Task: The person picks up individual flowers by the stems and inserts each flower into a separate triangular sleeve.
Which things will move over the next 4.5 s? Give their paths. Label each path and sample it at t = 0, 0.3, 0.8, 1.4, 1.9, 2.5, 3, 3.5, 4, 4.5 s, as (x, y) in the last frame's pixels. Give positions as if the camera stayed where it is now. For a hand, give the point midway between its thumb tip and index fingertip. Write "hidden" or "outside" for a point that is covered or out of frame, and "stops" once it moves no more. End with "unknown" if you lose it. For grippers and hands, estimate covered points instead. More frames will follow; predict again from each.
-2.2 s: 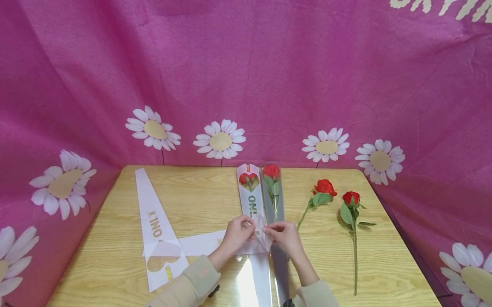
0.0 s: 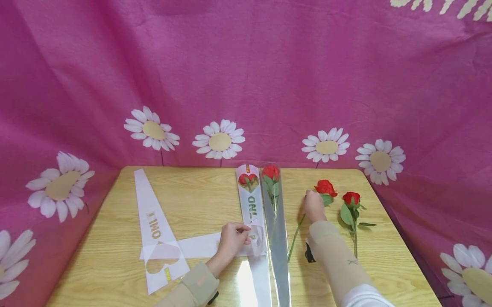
large open red rose: (304, 215) (306, 216) (310, 214) (312, 217) (313, 210) (311, 203) (308, 196) (299, 196) (290, 201) (282, 208)
left hand: (251, 228) (251, 229) (251, 229) (251, 229) (252, 228) (255, 224) (258, 223) (261, 220) (263, 215) (263, 206)
right hand: (308, 197) (315, 200) (319, 204) (323, 202) (319, 193) (327, 184) (327, 174) (315, 176) (301, 186) (290, 195)

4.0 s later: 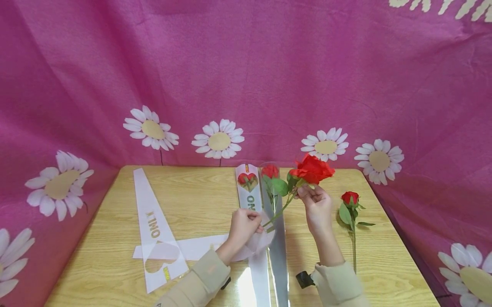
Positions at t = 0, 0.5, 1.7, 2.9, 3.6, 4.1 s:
pale pink triangular flower sleeve: (213, 246) (211, 243) (212, 239) (214, 232) (212, 238) (227, 237)
large open red rose: (289, 200) (280, 207) (268, 209) (270, 217) (272, 209) (268, 203)
left hand: (262, 214) (262, 206) (260, 199) (266, 202) (263, 193) (255, 187)
right hand: (300, 185) (289, 194) (275, 205) (273, 208) (288, 198) (289, 197)

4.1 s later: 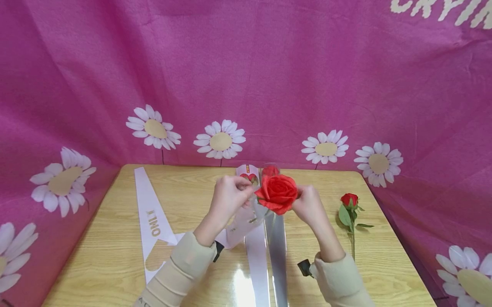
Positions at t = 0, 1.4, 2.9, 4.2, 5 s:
pale pink triangular flower sleeve: (228, 235) (227, 233) (200, 226) (212, 225) (220, 222)
large open red rose: (269, 203) (260, 202) (247, 214) (256, 214) (248, 204)
left hand: (257, 186) (256, 182) (265, 185) (273, 189) (242, 195)
right hand: (290, 197) (268, 203) (265, 207) (253, 224) (256, 213)

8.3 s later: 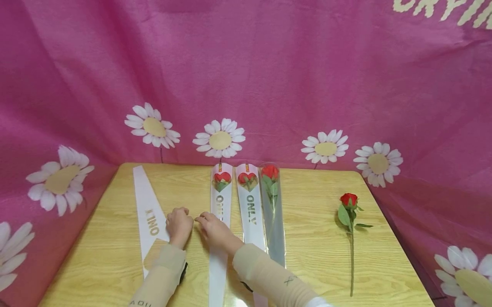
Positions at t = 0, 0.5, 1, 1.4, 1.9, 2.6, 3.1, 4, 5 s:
pale pink triangular flower sleeve: (154, 228) (153, 225) (155, 227) (159, 226) (163, 222) (174, 215) (184, 212) (204, 213) (203, 220)
left hand: (194, 212) (159, 237) (159, 246) (163, 246) (169, 238) (192, 228) (210, 221) (235, 221) (254, 218)
right hand: (204, 220) (193, 235) (190, 241) (189, 242) (191, 239) (212, 219) (232, 210) (256, 215) (254, 223)

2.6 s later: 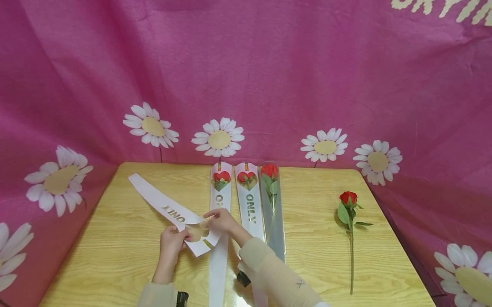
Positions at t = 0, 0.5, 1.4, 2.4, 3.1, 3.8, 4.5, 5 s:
pale pink triangular flower sleeve: (174, 214) (183, 211) (203, 213) (202, 219) stops
left hand: (191, 228) (210, 221) (235, 220) (253, 217) (244, 215) stops
right hand: (211, 218) (231, 209) (256, 214) (253, 222) (256, 219) (265, 219) (295, 200) (343, 197)

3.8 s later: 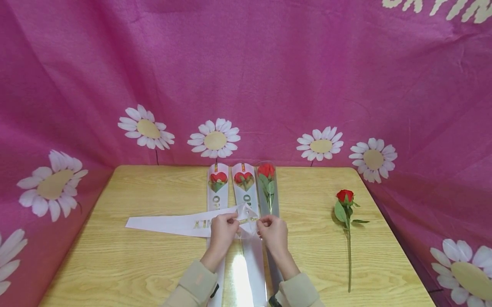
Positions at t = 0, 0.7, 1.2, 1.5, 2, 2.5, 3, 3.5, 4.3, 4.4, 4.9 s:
small red rose: (348, 223) (348, 223) (348, 223) (348, 214) (348, 217) (346, 219) (345, 220) (334, 224) (308, 207) (304, 205) (300, 198)
right hand: (262, 219) (291, 200) (340, 195) (346, 204) (348, 209) (348, 214) (347, 215) (337, 213) unknown

